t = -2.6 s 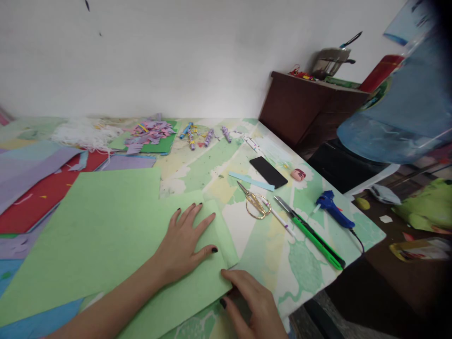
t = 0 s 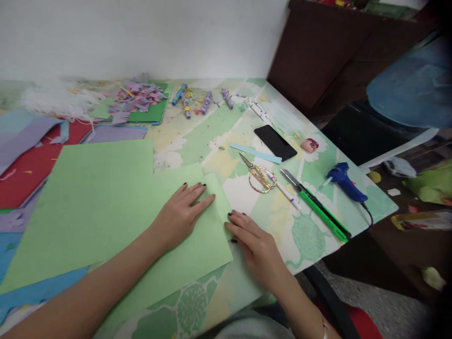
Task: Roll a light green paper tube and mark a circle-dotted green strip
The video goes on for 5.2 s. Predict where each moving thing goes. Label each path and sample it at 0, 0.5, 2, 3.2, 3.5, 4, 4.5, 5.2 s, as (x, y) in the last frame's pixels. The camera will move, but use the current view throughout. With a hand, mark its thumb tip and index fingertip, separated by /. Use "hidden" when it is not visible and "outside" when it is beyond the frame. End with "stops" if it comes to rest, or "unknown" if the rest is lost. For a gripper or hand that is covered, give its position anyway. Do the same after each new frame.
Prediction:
left hand: (199, 206)/(213, 198) (200, 207)/(213, 199) (217, 233)/(216, 199) (199, 203)/(193, 168) (199, 203)/(194, 168) (200, 204)/(199, 173) (200, 204)/(201, 176) (210, 209)/(207, 182)

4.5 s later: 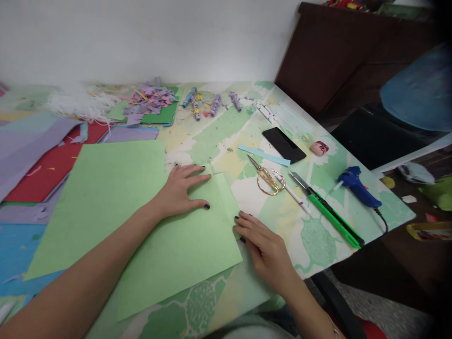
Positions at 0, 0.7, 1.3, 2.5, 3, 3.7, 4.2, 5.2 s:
left hand: (209, 204)/(210, 176) (219, 210)/(216, 182) (229, 230)/(219, 184) (228, 233)/(220, 190) (228, 233)/(222, 189) (211, 211)/(207, 178) (211, 209)/(207, 178) (220, 217)/(217, 193)
right hand: (251, 238)/(233, 230) (251, 239)/(233, 231) (253, 265)/(234, 262) (257, 235)/(238, 224) stops

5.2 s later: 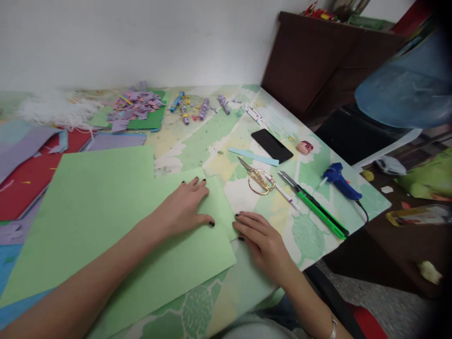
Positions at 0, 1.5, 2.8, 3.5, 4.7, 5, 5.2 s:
light green paper sheet: (110, 214) (109, 218) (127, 188) (126, 195) (123, 195) stops
white pen with purple band: (283, 194) (313, 168) (232, 162) (245, 171) (255, 116) (248, 123) (248, 123)
left hand: (214, 220)/(209, 197) (223, 236)/(211, 192) (204, 202)/(208, 193) (210, 222)/(210, 193) unknown
right hand: (247, 234)/(231, 225) (314, 181)/(307, 173) (227, 167)/(223, 164) (230, 168)/(225, 160) (250, 116)/(253, 113) (249, 113)/(252, 112) (253, 114)/(252, 115)

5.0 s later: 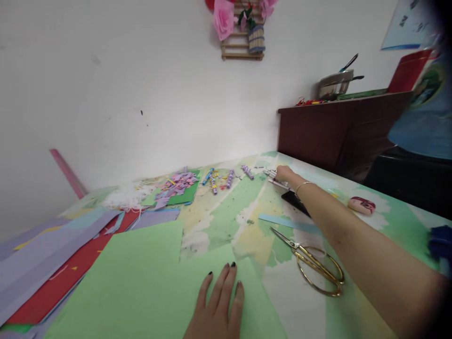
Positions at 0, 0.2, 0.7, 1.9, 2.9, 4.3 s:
light green paper sheet: (141, 287) (139, 291) (132, 305) (130, 316) hidden hidden
white pen with pink band: (270, 173) (274, 169) (274, 219) (269, 243) (271, 243) (268, 236)
left hand: (230, 312)/(239, 286) (228, 309)/(242, 285) outside/(245, 288) outside/(245, 290) unknown
right hand: (273, 175)/(275, 173) (277, 176)/(276, 176) (276, 220)/(261, 200) (265, 247)/(263, 244) (267, 244)/(274, 245) (264, 243)/(275, 252)

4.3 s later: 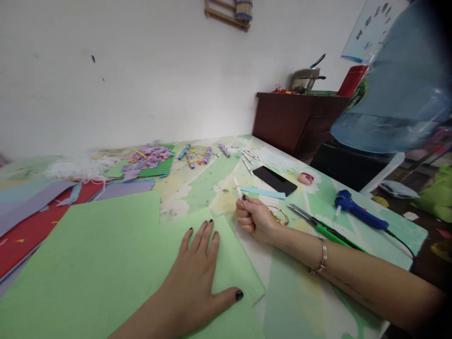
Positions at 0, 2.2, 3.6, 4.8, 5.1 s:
white pen with pink band: (241, 196) (280, 229) (240, 201) stops
right hand: (238, 201)/(246, 207) (257, 222)/(240, 215) (221, 210)/(233, 211) unknown

